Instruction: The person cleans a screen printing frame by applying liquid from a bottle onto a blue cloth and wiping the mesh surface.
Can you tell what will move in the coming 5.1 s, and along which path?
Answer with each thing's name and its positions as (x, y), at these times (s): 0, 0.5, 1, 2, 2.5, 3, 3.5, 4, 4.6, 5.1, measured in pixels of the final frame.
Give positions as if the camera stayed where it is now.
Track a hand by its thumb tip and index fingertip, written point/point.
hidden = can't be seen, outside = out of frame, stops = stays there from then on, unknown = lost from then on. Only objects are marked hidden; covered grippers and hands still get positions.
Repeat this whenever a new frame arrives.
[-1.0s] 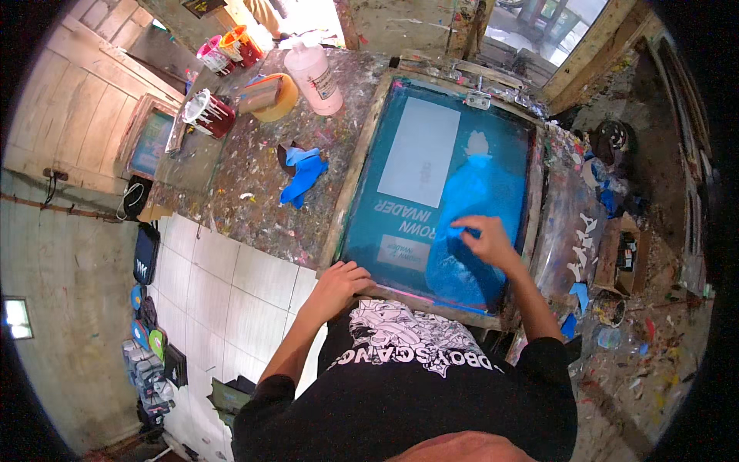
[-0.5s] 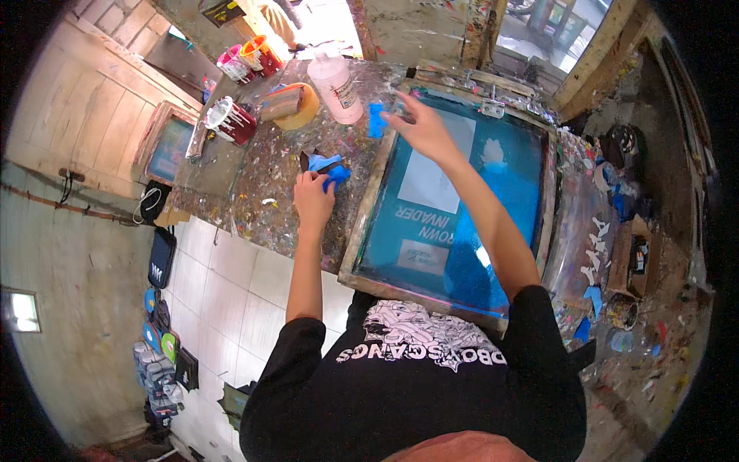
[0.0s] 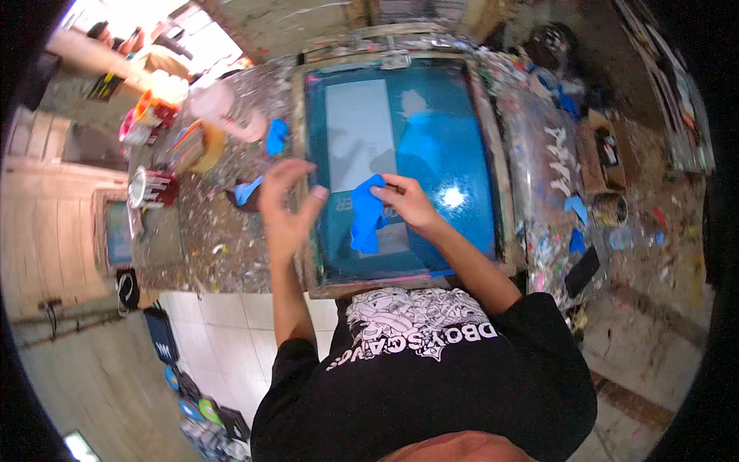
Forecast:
pale pink plastic bottle: (229, 113) (224, 111) (264, 123) (344, 181) (346, 179) (346, 176) (288, 168) (191, 224) stops
larger blue cloth: (367, 215) (460, 207) (444, 196) (423, 194) (423, 192) (424, 190) (446, 185) (485, 165) (431, 94) (427, 253)
left hand: (316, 188)/(298, 168) (248, 105)/(211, 102) (287, 159)/(245, 119) (335, 202)/(350, 153) (333, 195)/(353, 151) (333, 194)/(352, 149) (317, 189)/(276, 156) (206, 209)/(171, 222) (353, 301)/(345, 280) (355, 302)/(342, 284)
right hand: (376, 193)/(368, 184) (462, 204)/(457, 196) (447, 189)/(438, 173) (435, 181)/(426, 173) (437, 180)/(427, 172) (441, 176)/(429, 170) (473, 177)/(458, 165) (497, 150)/(482, 146) (435, 102)/(428, 88) (443, 241)/(427, 242)

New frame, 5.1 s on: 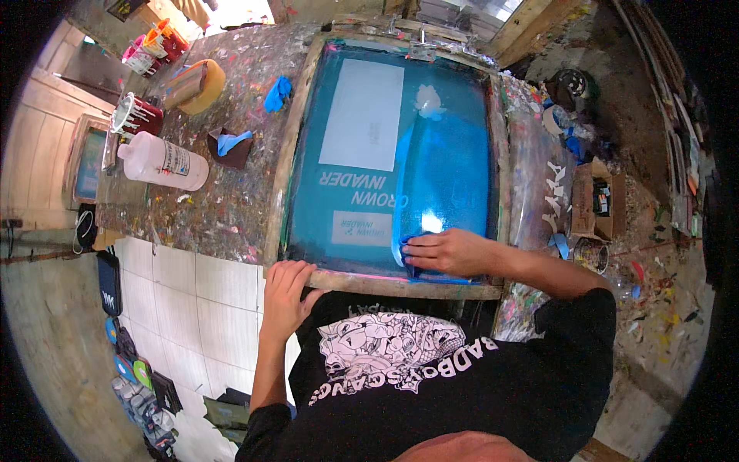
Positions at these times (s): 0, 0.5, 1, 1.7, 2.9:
larger blue cloth: (410, 254) (400, 218) (400, 201) (427, 242) hidden
left hand: (321, 290)/(313, 266) (322, 288)/(313, 265) (323, 287)/(315, 264) (318, 288)/(311, 265) (307, 286)/(302, 264)
right hand: (428, 246)/(411, 243) (417, 221)/(412, 213) (419, 213)/(411, 204) (445, 240)/(433, 235) (451, 254)/(450, 243)

